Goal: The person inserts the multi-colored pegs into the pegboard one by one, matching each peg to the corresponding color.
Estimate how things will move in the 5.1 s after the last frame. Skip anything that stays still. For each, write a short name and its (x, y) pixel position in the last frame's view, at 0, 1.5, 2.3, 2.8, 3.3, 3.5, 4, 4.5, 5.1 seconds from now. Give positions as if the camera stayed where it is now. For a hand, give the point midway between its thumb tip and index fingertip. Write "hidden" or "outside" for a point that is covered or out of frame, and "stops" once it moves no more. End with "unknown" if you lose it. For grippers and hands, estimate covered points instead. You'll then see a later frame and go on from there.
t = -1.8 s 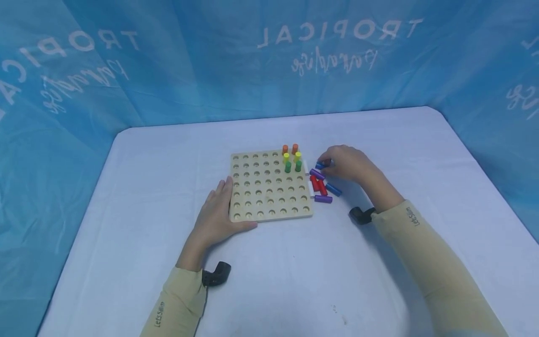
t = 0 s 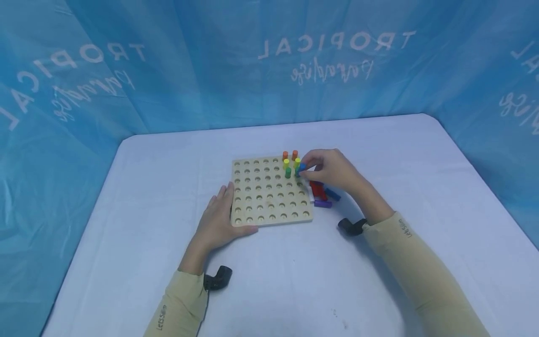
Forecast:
blue peg: (302, 168) (290, 179) stops
right hand: (302, 172) (290, 184) (290, 184) (290, 185) (308, 176) (317, 179) (331, 193) stops

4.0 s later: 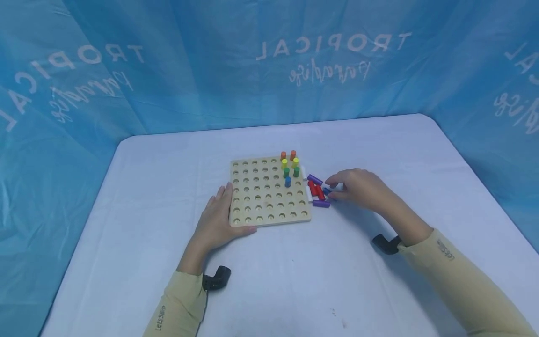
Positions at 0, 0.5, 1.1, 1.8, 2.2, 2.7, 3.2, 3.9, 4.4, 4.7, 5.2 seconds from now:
blue peg: (328, 193) (331, 190) (329, 191) (324, 184) (319, 179) (312, 175) (305, 177) (300, 179) stops
right hand: (329, 192) (329, 195) (328, 195) (324, 188) (320, 185) (313, 181) (306, 183) (300, 184) (299, 187) (299, 186) (313, 173)

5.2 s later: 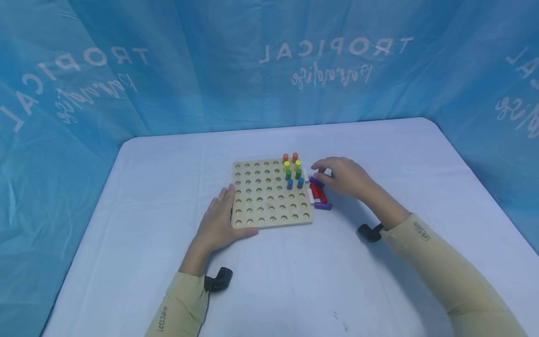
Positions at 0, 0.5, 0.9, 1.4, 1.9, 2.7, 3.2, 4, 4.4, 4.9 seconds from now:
purple peg: (317, 182) (317, 182) (320, 177) (322, 178) (320, 174) (310, 178) (298, 187) (292, 191) stops
right hand: (315, 175) (318, 180) (319, 182) (320, 183) (318, 180) (310, 184) (297, 193) (292, 197) (292, 198) (296, 194)

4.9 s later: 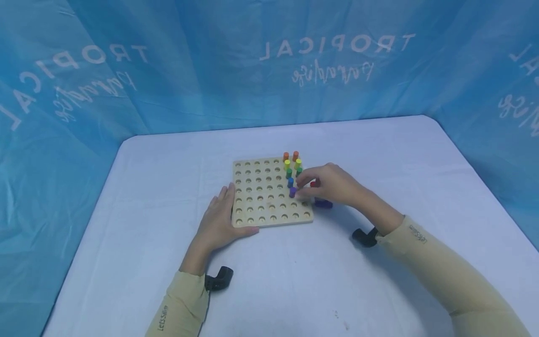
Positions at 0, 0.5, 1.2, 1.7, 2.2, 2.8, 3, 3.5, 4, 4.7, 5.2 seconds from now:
purple peg: (323, 204) (323, 204) (322, 201) (320, 197) (311, 185) (305, 188) stops
right hand: (297, 193) (317, 201) (321, 209) (320, 204) (311, 191) (305, 193) (304, 194) (303, 197) (304, 196) (312, 172) (309, 172)

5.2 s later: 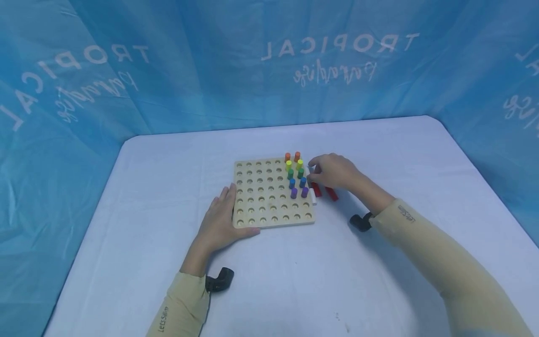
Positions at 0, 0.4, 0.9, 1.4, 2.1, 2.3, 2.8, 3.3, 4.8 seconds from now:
white peg: (308, 173) (309, 171) (311, 170) (314, 168) (313, 175) (308, 186) (296, 201) stops
right hand: (310, 173) (311, 173) (313, 171) (315, 171) (313, 179) (306, 190) (296, 205) (295, 206) (313, 186)

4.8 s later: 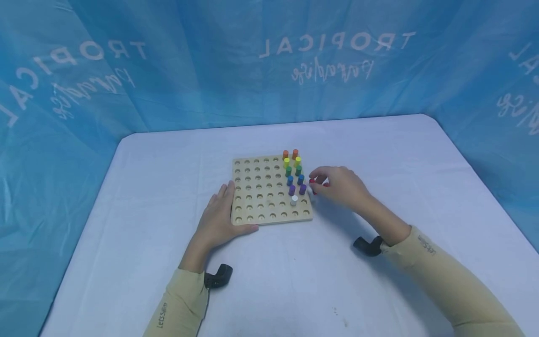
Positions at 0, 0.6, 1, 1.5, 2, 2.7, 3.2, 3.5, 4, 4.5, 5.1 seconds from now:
right hand: (311, 184) (313, 195) (316, 194) (314, 189) (313, 188) (308, 196) (305, 201) (304, 201) (304, 204) (305, 204) (323, 189)

